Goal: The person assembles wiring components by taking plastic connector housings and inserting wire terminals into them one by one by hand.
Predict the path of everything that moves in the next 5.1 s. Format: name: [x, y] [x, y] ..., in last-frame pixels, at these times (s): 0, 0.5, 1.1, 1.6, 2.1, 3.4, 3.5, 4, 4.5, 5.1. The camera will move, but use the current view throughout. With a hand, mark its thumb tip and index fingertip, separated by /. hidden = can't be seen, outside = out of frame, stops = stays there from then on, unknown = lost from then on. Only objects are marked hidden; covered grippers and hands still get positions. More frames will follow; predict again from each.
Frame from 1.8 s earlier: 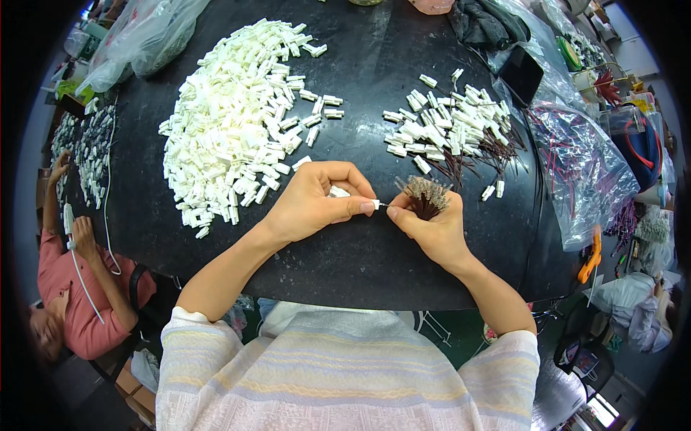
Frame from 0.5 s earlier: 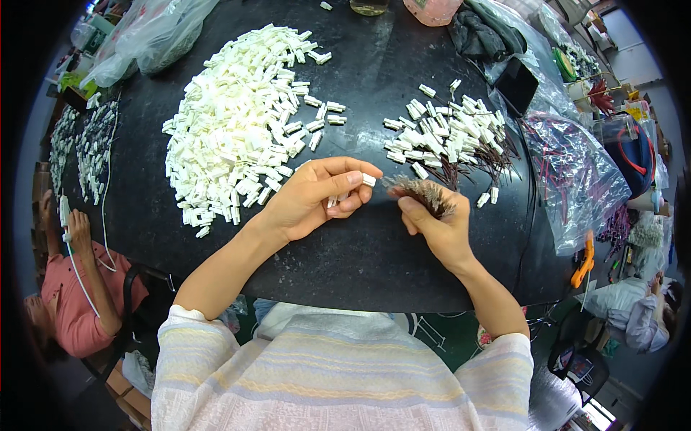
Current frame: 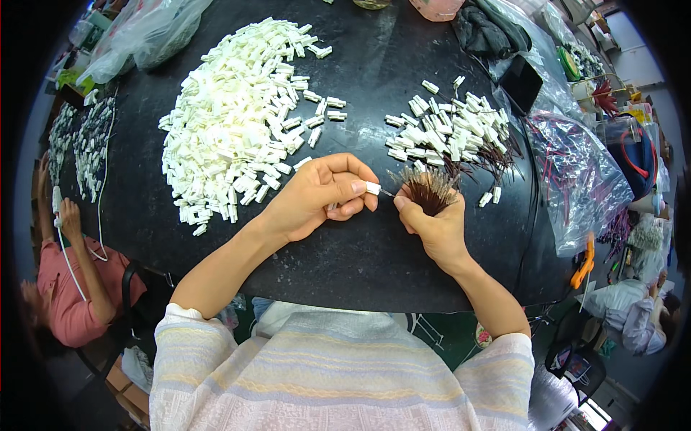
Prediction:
bundle of brown wires with metal terminals: [428, 193] [420, 193] [438, 185] [418, 195] [406, 197] [430, 186] [429, 183] [434, 180] [424, 189] [492, 148]
white connector housing: [373, 189] [381, 200] [397, 183] [391, 173] [375, 181] hidden hidden hidden hidden hidden
white connector housing: hidden hidden hidden hidden hidden [355, 168] [350, 175] [368, 184] [367, 188] hidden
left hand: [364, 185]/[373, 184] [374, 194]/[383, 193] [355, 169]/[365, 168] [353, 172]/[354, 176] [365, 186]/[363, 193] [348, 164]/[361, 162] [343, 166]/[360, 163] [360, 182]/[366, 181] [360, 185]/[365, 183] [352, 162]/[362, 157]
right hand: [398, 198]/[402, 198] [393, 202]/[395, 204] [411, 191]/[411, 193] [396, 204]/[401, 199] [387, 206]/[396, 204] [400, 198]/[404, 190] [404, 194]/[404, 186] [406, 187]/[403, 187] [399, 195]/[397, 192] [475, 153]/[475, 142]

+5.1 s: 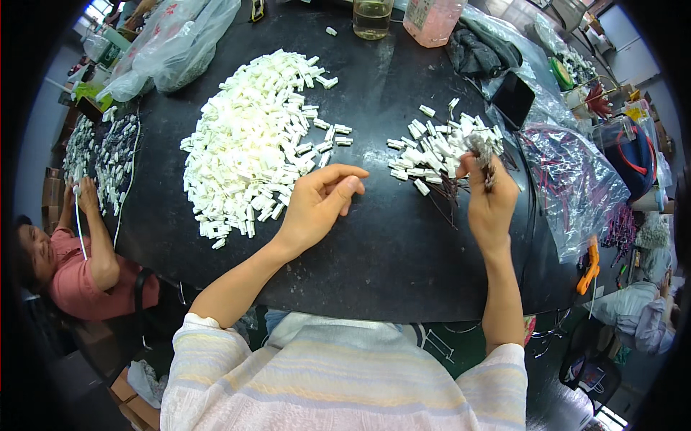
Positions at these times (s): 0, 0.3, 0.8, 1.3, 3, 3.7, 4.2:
bundle of brown wires with metal terminals: [484, 162] [509, 148] [540, 186] [429, 191] [431, 195] [426, 203] [412, 209]
handful of white connector housings: hidden hidden hidden hidden [303, 163] [332, 203] [342, 207]
left hand: [356, 182]/[365, 177] [356, 166]/[364, 154] [349, 49]/[332, 48] [329, 139]/[328, 124] [306, 137]/[327, 131] [358, 198]/[368, 190] [369, 214]/[374, 207]
right hand: [469, 167]/[468, 157] [519, 151]/[518, 129] [532, 167]/[508, 167] [413, 194]/[404, 199] [410, 198]/[405, 200] [399, 213]/[404, 209] [391, 216]/[393, 213]

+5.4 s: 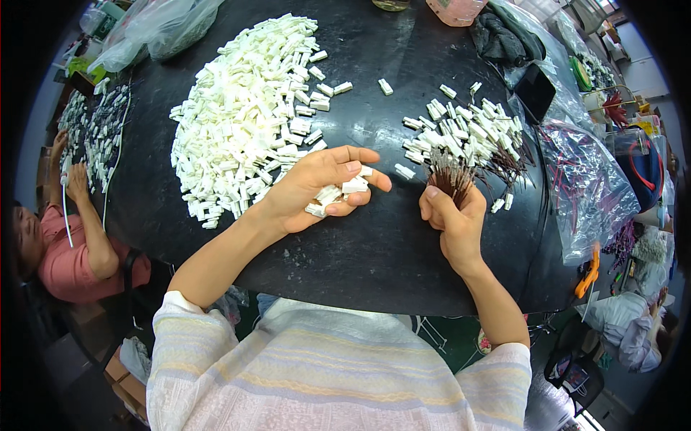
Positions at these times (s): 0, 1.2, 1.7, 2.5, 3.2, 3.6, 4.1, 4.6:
bundle of brown wires with metal terminals: [451, 179] [437, 191] [427, 195] [440, 178] [437, 184] [427, 190] [425, 194] [421, 193]
left hand: [360, 164]/[382, 161] [370, 190]/[381, 183] [374, 198]/[381, 191] [362, 168]/[379, 174] [365, 180]/[381, 178] [368, 184]/[377, 185] [369, 189]/[378, 188] [372, 197]/[374, 198]
right hand: [430, 189]/[430, 190] [410, 204]/[415, 200] [405, 209]/[410, 204] [423, 186]/[422, 186] [417, 193]/[419, 187] [411, 202]/[410, 192] [408, 203]/[408, 193] [405, 211]/[404, 199]

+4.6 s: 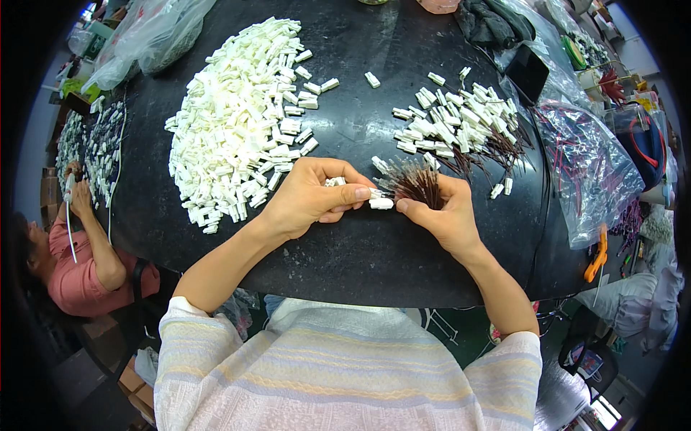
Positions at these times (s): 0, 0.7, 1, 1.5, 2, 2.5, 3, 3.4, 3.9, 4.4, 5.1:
bundle of brown wires with metal terminals: [416, 184] [415, 178] [427, 174] [417, 178] [415, 184] [411, 192] [431, 169] [429, 171] [431, 176] [413, 185] [417, 182]
handful of white connector housings: [334, 183] [335, 200] [332, 193] [332, 176] [328, 176] [333, 186] [319, 187] [326, 192] [308, 205] [331, 199] [325, 192]
left hand: [366, 191]/[369, 192] [368, 178]/[378, 178] [361, 172]/[375, 166] [359, 177]/[371, 169] [360, 183]/[368, 175] [367, 198]/[368, 193] [344, 153]/[371, 159] [349, 161]/[367, 164] [353, 170]/[367, 163] [358, 172]/[355, 180] [367, 181]/[361, 187]
right hand: [401, 203]/[400, 191] [401, 194]/[402, 191] [415, 184]/[413, 181] [407, 189]/[407, 187] [401, 196]/[407, 197] [400, 201]/[407, 200] [420, 180]/[418, 182] [420, 178]/[418, 180] [412, 185]/[413, 184] [397, 201]/[399, 194] [397, 198]/[400, 194]

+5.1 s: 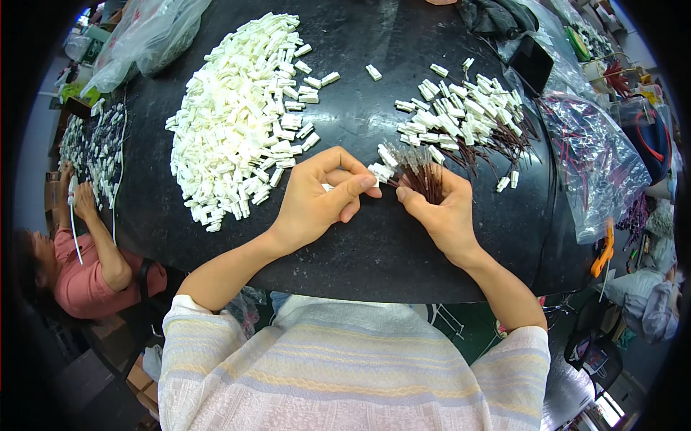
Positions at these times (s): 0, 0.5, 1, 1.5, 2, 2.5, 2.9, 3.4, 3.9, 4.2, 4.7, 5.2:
bundle of brown wires with metal terminals: [421, 176] [414, 184] [445, 162] [442, 162] [438, 167] [424, 178] [414, 180] [409, 182] [396, 188] [387, 194] [492, 127] [514, 121]
handful of white connector housings: [327, 187] [334, 192] [322, 182] [317, 190] [321, 190] [317, 184] [324, 171] [324, 172] [335, 187] [332, 186] [327, 183] [336, 194]
left hand: [369, 176]/[364, 181] [377, 189]/[372, 194] [335, 170]/[357, 151] [346, 168]/[363, 159] [355, 171]/[374, 164] [355, 164]/[362, 166] [358, 160]/[359, 177] [359, 159]/[353, 187] [364, 172]/[358, 199] [364, 171]/[355, 197] [347, 157]/[377, 164] [360, 171]/[380, 177]
right hand: [401, 192]/[404, 187] [397, 198]/[398, 195] [428, 169]/[428, 170] [424, 171]/[427, 170] [421, 174]/[424, 173] [410, 189]/[418, 183] [404, 192]/[412, 186] [403, 194]/[411, 188] [394, 198]/[397, 187] [391, 201]/[392, 191] [479, 141]/[472, 135] [507, 123]/[491, 123]

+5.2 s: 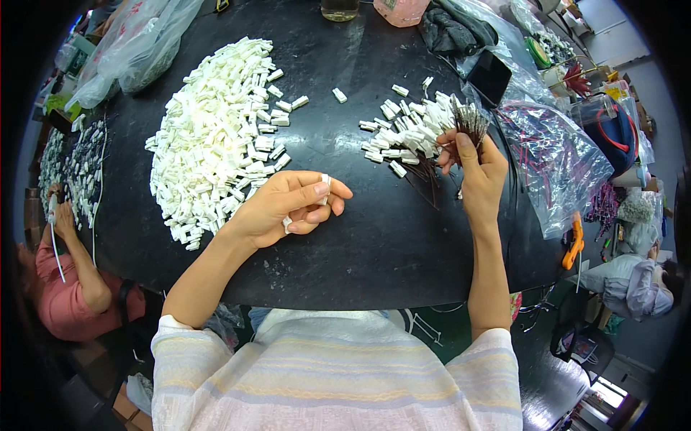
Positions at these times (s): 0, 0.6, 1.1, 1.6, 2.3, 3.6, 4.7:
bundle of brown wires with metal terminals: [470, 131] [497, 154] [407, 160] [427, 155] [403, 182] [394, 188] [383, 198]
handful of white connector housings: [307, 210] [295, 223] [306, 224] [323, 203] [319, 204] hidden [303, 204]
white connector with brown wire: hidden hidden [355, 180] [347, 167] stops
left hand: [328, 187]/[347, 192] [331, 188]/[344, 187] [341, 188]/[356, 165] [334, 184]/[344, 184] [330, 180]/[338, 188] [325, 174]/[336, 185] [342, 199]/[346, 199]
right hand: [462, 134]/[448, 135] [473, 147]/[464, 139] [405, 169]/[388, 176] [419, 167]/[408, 171] [382, 195]/[386, 195] [378, 195]/[380, 194] [368, 208]/[375, 209]

